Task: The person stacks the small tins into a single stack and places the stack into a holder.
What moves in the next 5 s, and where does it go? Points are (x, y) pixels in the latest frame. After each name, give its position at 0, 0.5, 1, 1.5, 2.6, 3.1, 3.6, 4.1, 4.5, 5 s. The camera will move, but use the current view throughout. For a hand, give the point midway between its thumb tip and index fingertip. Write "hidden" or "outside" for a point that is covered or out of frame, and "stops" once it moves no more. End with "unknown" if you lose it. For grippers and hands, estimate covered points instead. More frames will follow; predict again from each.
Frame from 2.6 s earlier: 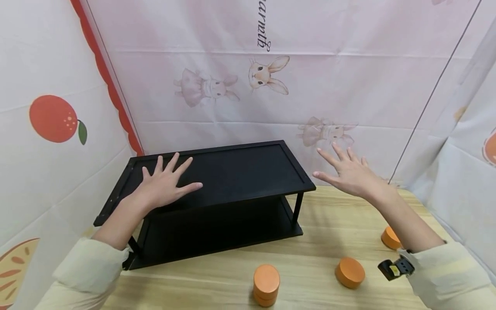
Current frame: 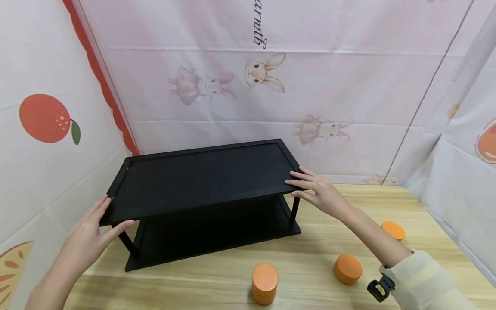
black two-tier shelf: (210, 195) (213, 196) (216, 195) (218, 195) (221, 195) (221, 195) (221, 194) (221, 195) (223, 194) (227, 193)
left hand: (117, 208) (119, 206) (122, 204) (125, 202) (130, 200) unknown
right hand: (287, 189) (289, 191) (293, 192) (296, 193) (299, 187) stops

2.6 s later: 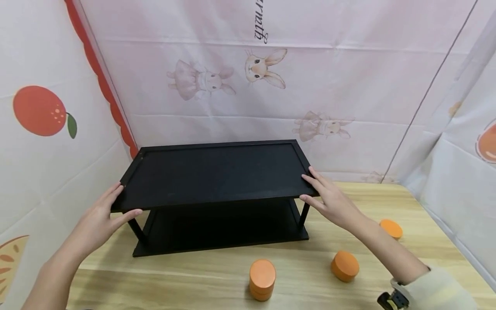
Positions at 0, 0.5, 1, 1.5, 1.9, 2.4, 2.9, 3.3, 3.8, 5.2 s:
black two-tier shelf: (219, 192) (220, 192) (220, 191) (220, 192) (222, 191) (225, 191) (229, 190) (229, 189) (232, 188) hidden

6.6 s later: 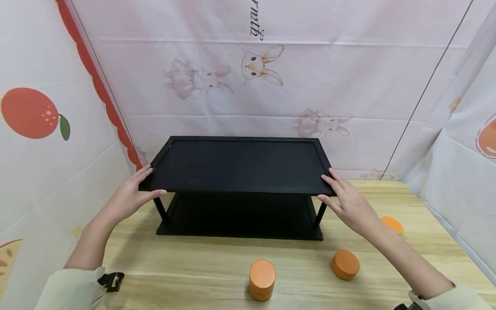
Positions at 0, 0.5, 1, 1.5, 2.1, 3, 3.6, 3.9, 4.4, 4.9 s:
black two-tier shelf: (240, 183) (242, 182) (244, 181) (247, 180) (249, 179) stops
left hand: (156, 179) (158, 176) (161, 174) (165, 172) (169, 172) unknown

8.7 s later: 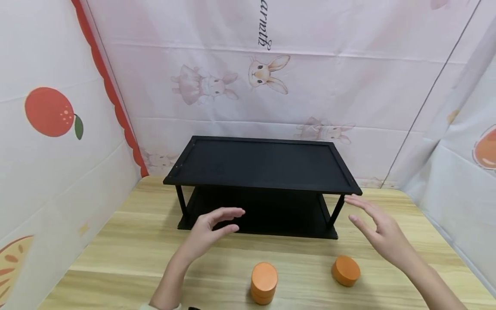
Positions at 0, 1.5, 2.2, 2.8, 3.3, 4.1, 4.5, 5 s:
left hand: (237, 219) (253, 276) (256, 282) stops
right hand: (344, 208) (339, 258) (338, 266) (339, 267) stops

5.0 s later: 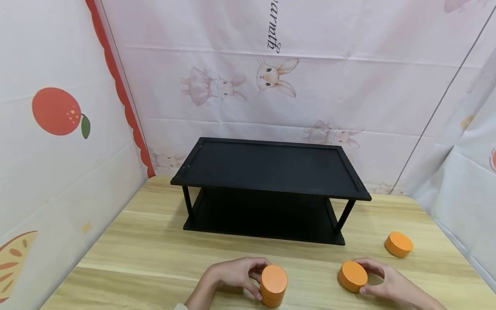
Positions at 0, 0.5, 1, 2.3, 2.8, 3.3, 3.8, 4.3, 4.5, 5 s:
round orange tin: (353, 276) (352, 274) (348, 271) (344, 268) (343, 267) (340, 265) (336, 262) (332, 261) (330, 261) (325, 260)
right hand: (351, 273) (351, 272) (348, 269) (343, 267) (341, 265) (339, 262) (333, 259) (330, 258) (328, 258) (324, 258)

